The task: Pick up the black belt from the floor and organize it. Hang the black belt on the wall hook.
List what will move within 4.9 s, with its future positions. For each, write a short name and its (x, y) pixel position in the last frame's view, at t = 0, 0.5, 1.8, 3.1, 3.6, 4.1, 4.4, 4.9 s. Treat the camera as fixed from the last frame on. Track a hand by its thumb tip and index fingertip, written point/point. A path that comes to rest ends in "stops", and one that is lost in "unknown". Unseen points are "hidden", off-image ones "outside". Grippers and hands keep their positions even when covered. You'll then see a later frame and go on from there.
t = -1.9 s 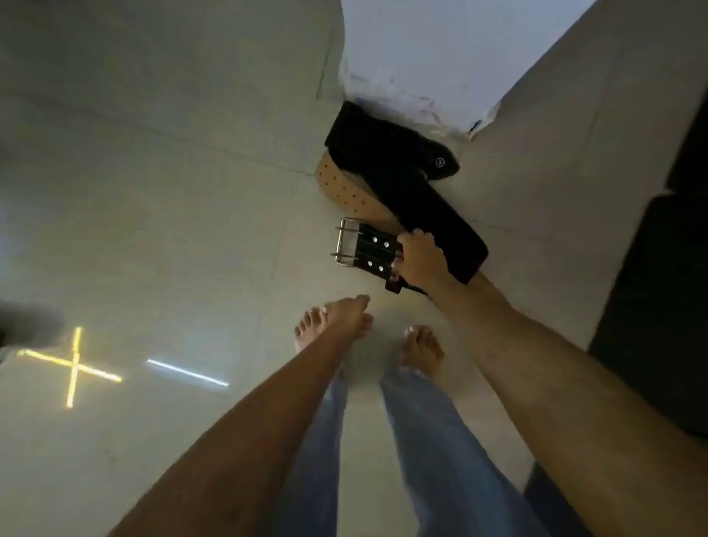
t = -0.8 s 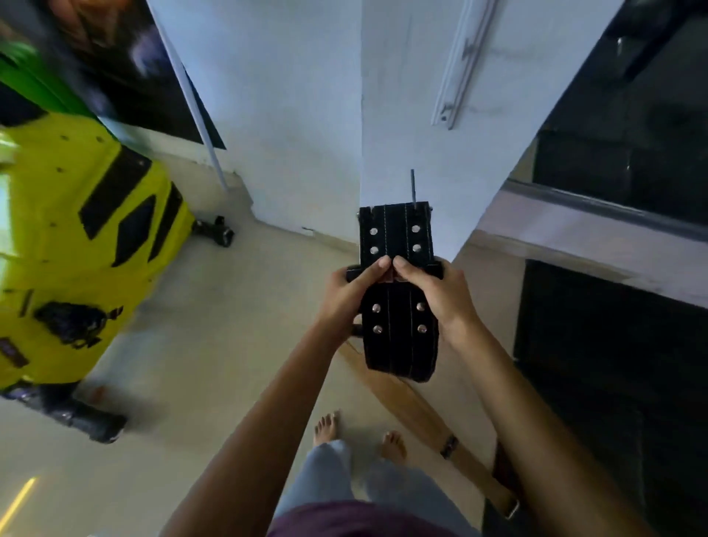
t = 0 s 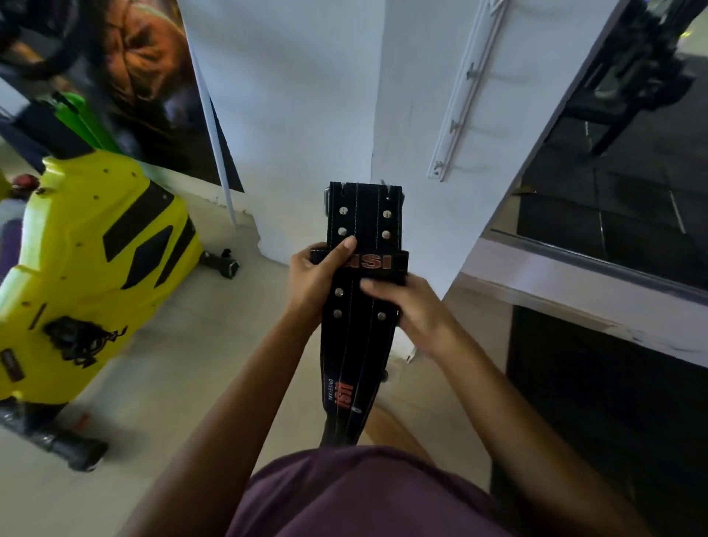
black USI weightlifting belt: (356, 349) (351, 323) (345, 328) (360, 356) (355, 349) (353, 348) (357, 337) (380, 261)
left hand: (352, 241)/(352, 254) (346, 247)/(346, 255) (332, 218)/(337, 224) (356, 337)/(358, 318) (340, 225)/(347, 233) (357, 236)/(364, 231) (355, 204)/(362, 216) (395, 63)/(397, 81)
right hand: (365, 287)/(359, 277) (381, 205)/(376, 212) (355, 275)/(357, 258) (371, 277)/(374, 264) (361, 273)/(360, 265) (393, 228)/(377, 240) (398, 217)/(398, 211) (450, 84)/(456, 66)

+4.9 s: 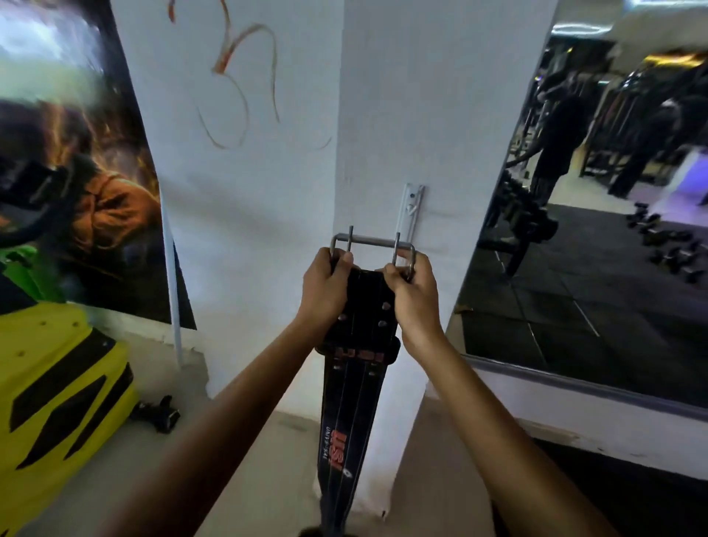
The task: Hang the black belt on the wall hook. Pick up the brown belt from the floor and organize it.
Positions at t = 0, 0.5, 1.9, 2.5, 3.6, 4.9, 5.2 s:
black USI weightlifting belt: (348, 415) (409, 199) (421, 149) (414, 265) stops
left hand: (347, 252)/(350, 263) outside outside (445, 195)/(451, 192) outside outside outside
right hand: (389, 266)/(391, 252) outside outside (477, 192)/(479, 189) outside outside outside

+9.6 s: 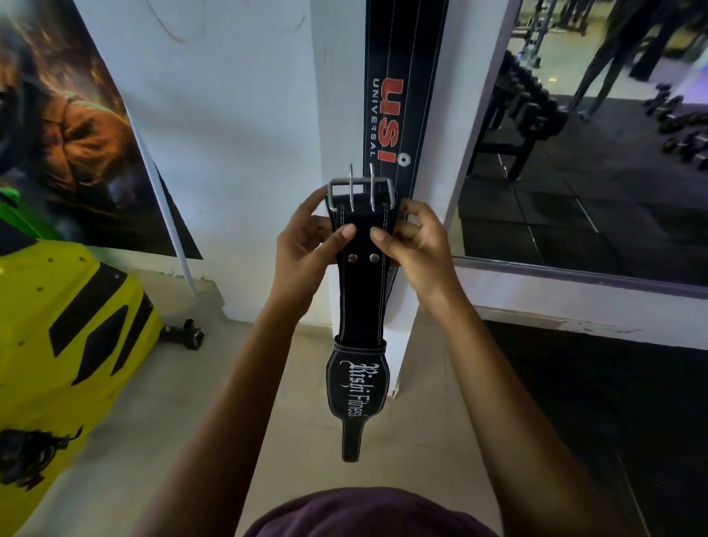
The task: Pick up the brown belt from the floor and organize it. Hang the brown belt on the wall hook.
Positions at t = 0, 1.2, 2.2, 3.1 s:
brown and black Rishi Fitness belt: (358, 371) (397, 157) outside (395, 3)
left hand: (348, 230)/(325, 193) outside outside outside
right hand: (374, 235)/(385, 208) outside outside outside

